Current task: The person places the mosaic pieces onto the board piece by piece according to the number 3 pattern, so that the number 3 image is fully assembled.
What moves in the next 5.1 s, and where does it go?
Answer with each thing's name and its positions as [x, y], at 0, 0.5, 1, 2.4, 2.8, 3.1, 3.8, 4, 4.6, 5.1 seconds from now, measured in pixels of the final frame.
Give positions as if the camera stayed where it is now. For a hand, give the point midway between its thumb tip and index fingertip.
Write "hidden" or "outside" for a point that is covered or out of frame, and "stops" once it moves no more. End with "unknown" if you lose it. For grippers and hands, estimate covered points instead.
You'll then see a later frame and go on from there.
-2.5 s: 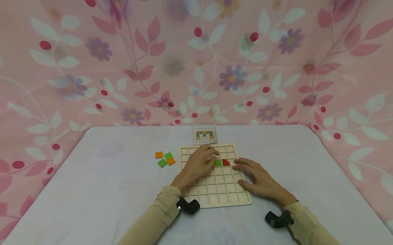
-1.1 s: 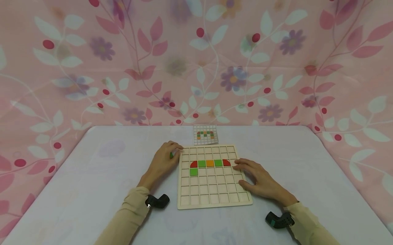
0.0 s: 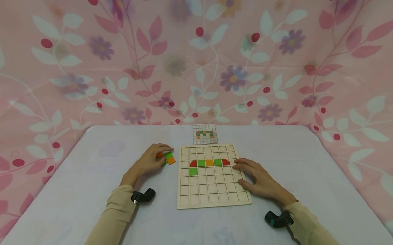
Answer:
green square tile: [168, 155] [168, 153] [168, 151] [169, 148] [173, 148] [177, 150] [189, 155] [194, 157] [201, 162] [205, 165]
left hand: [168, 155] [167, 153] [166, 151] [169, 150] [173, 150] [177, 151] [189, 156] [194, 159] [201, 164] [206, 167]

